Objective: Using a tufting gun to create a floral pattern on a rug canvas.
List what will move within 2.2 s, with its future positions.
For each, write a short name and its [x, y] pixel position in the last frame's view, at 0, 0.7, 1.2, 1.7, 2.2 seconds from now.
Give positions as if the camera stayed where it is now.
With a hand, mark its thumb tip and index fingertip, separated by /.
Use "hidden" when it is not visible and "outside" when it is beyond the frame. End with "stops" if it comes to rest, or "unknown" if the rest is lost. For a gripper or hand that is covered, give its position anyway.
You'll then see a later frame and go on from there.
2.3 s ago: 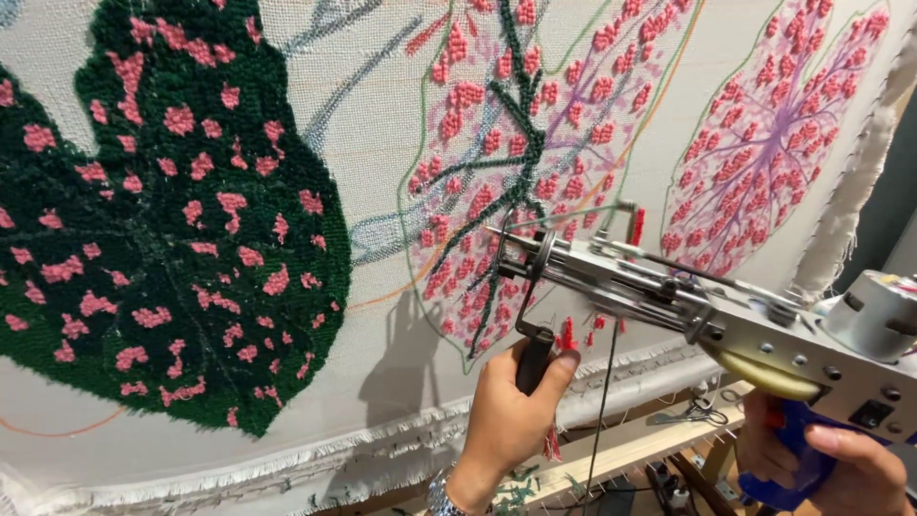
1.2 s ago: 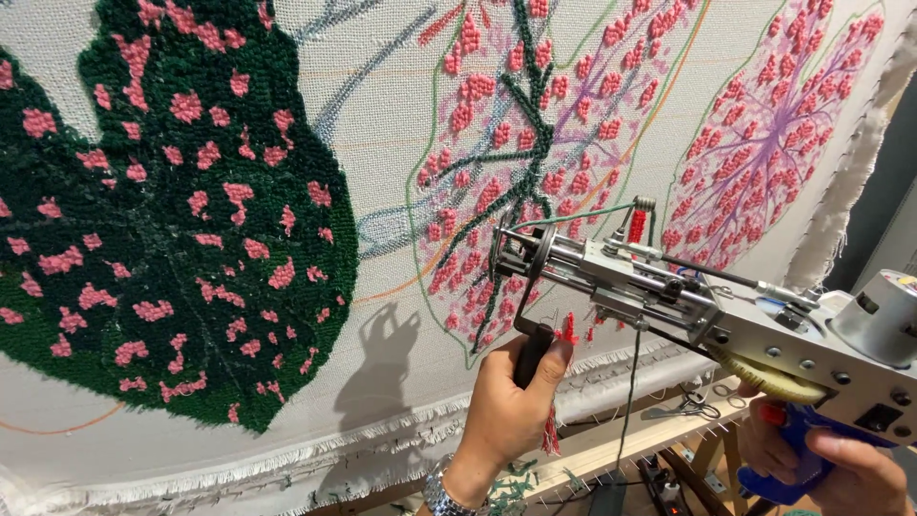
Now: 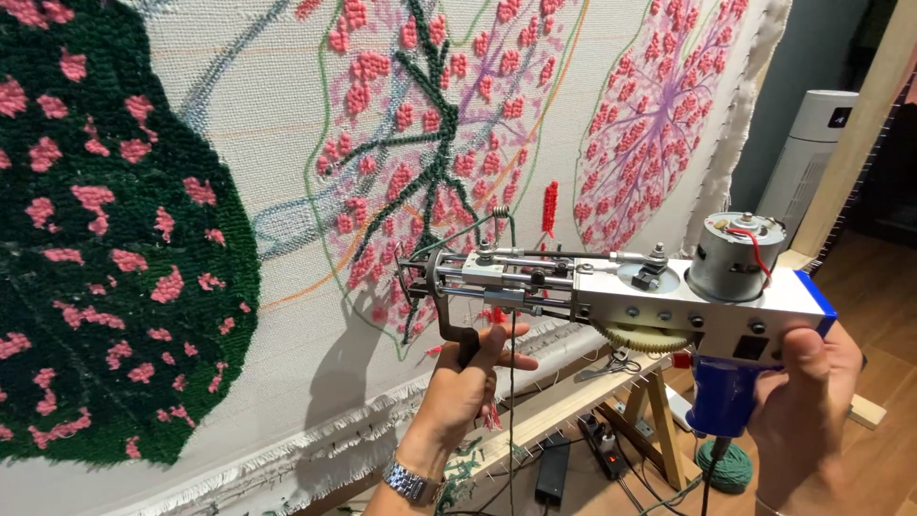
silver tufting gun with blue handle: [638, 298] [640, 297] [646, 298] [651, 292] [699, 306]
left hand: [495, 326]/[524, 329] [496, 328]/[522, 328] [502, 335]/[522, 334] [508, 333]/[525, 324] [562, 333]/[576, 332]
right hand: [811, 349]/[761, 319] [811, 333]/[760, 292] [805, 312]/[758, 291] [793, 339]/[715, 318] [780, 377]/[730, 381]

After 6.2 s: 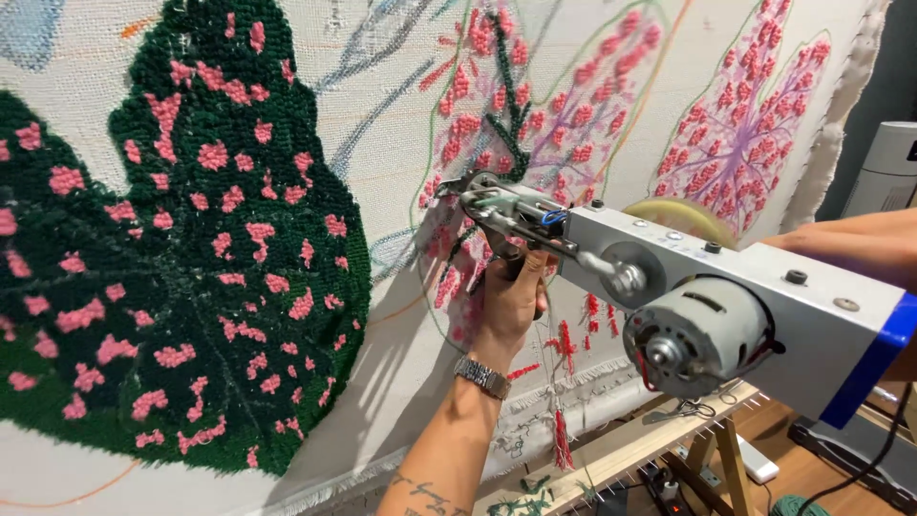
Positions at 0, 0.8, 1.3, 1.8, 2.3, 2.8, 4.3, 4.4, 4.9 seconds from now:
silver tufting gun with blue handle: [681, 272] [704, 294] [802, 291] [806, 270] [797, 264] [852, 251] [815, 222] [814, 222] [822, 220]
left hand: [541, 250]/[550, 257] [551, 273]/[557, 285] [637, 293]/[636, 296] [487, 246]/[465, 208] [541, 220]/[513, 204] [533, 185]/[523, 176] [477, 199]/[472, 190] [474, 200]/[471, 184] [470, 202]/[464, 189]

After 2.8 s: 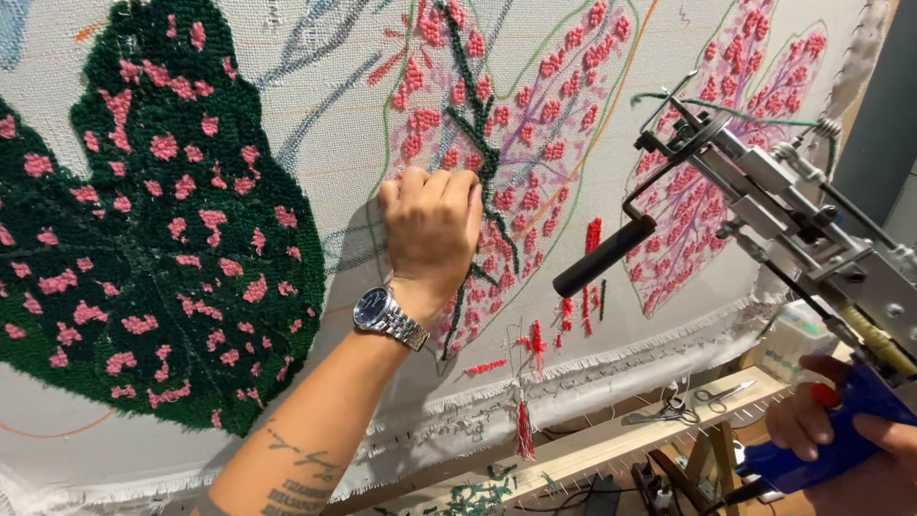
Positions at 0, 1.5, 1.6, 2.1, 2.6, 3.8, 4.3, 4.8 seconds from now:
silver tufting gun with blue handle: [853, 272] [825, 238] [824, 238] [833, 236] stops
left hand: [483, 190]/[472, 181] [416, 202]/[411, 194] [414, 203]/[409, 188] [406, 205]/[399, 193] [397, 199]/[389, 192] [408, 194]/[398, 188] [435, 249]/[402, 182] [446, 273]/[426, 193]
right hand: [869, 424]/[808, 379] [885, 414]/[837, 381] [886, 415]/[836, 381] [874, 415]/[846, 383] [891, 397]/[850, 387] [890, 408]/[841, 384] [899, 419]/[849, 388] [897, 413]/[850, 385]

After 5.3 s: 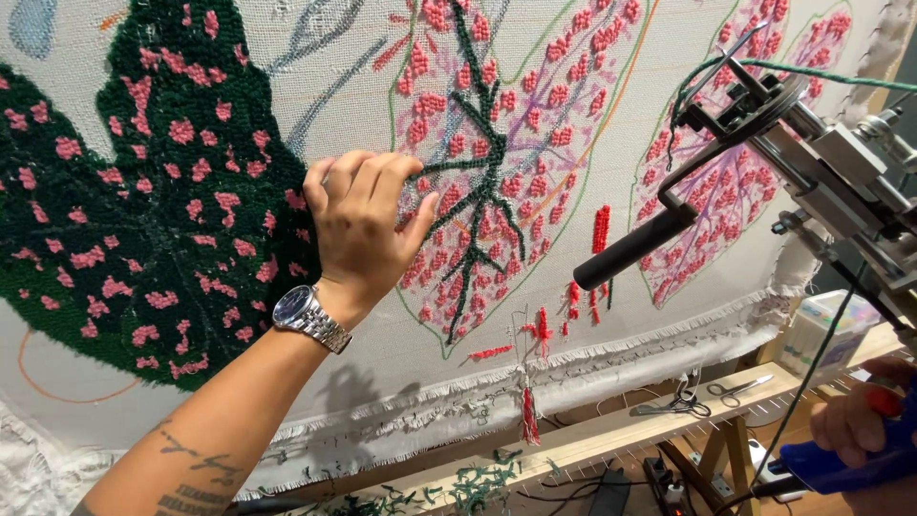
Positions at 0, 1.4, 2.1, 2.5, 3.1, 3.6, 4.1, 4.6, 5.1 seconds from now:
silver tufting gun with blue handle: [863, 218] [843, 266] [691, 331] [651, 326] [664, 345] [686, 337] [632, 307] [642, 308] [649, 315]
left hand: [433, 197]/[413, 166] [529, 323]/[511, 301] [531, 356]/[529, 329] [516, 343]/[524, 320] [536, 364]/[548, 348] [535, 347]/[559, 349] [508, 333]/[527, 331] [516, 340]/[534, 325] [515, 344]/[536, 330]
right hand: outside/[872, 383] [896, 413]/[841, 373] [776, 430]/[717, 392] [738, 419]/[695, 385] [758, 437]/[736, 414] [784, 424]/[747, 395] [711, 361]/[699, 351] [768, 329]/[700, 324] [774, 332]/[705, 325]

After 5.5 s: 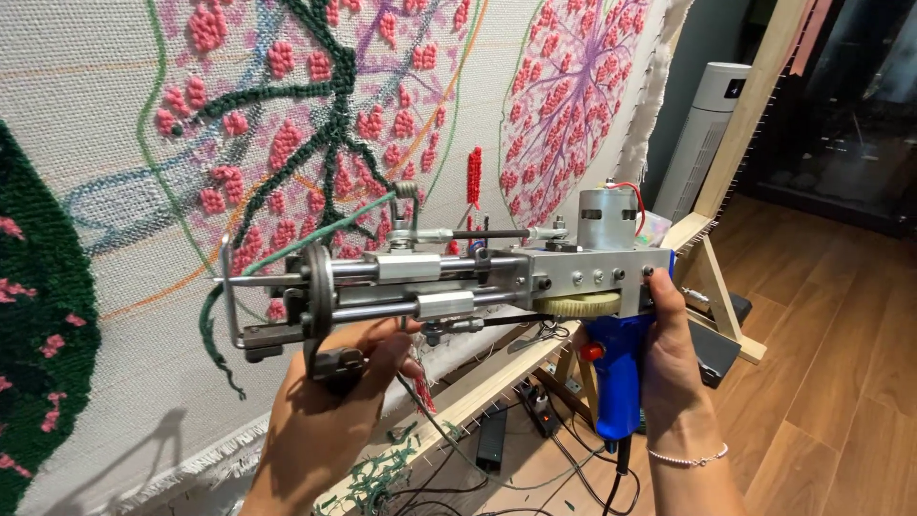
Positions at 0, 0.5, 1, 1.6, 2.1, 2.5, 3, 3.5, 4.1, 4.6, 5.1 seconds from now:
left hand: [406, 338]/[420, 322] [399, 321]/[409, 323] [401, 317]/[410, 330] [419, 326]/[420, 350] [419, 329]/[436, 325] [423, 330]/[437, 330] [412, 327]/[432, 323] [410, 326]/[434, 321] [408, 317]/[440, 324] stops
right hand: [665, 275]/[597, 280] [672, 277]/[598, 274] [674, 278]/[603, 276] [682, 282]/[616, 274] stops

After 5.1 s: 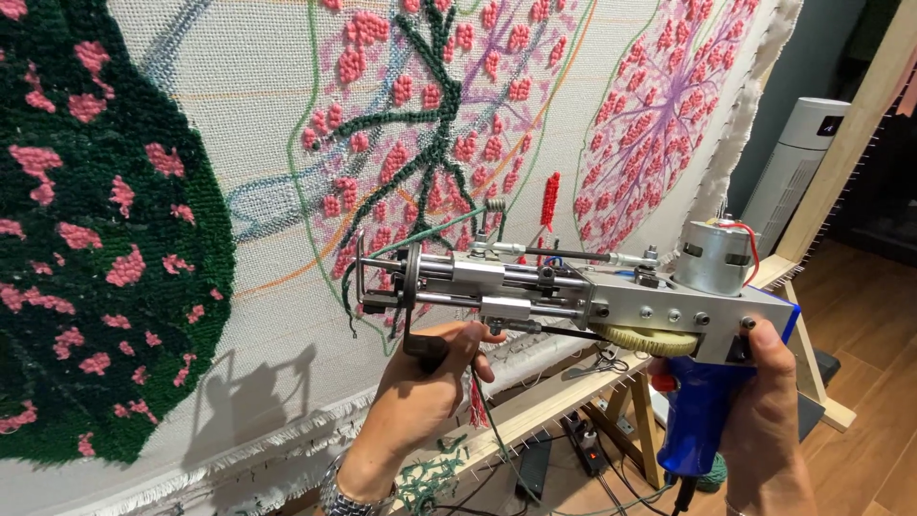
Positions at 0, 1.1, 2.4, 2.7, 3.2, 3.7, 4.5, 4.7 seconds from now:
silver tufting gun with blue handle: [626, 308] [634, 310] [789, 301] [790, 191] [752, 170] [674, 164] [611, 152] [623, 143]
left hand: [480, 329]/[500, 336] [485, 331]/[504, 339] [582, 309]/[596, 309] [605, 228]/[593, 229] [571, 223]/[563, 226] [478, 191]/[449, 225] [395, 158]/[369, 147] [400, 154]/[374, 146]

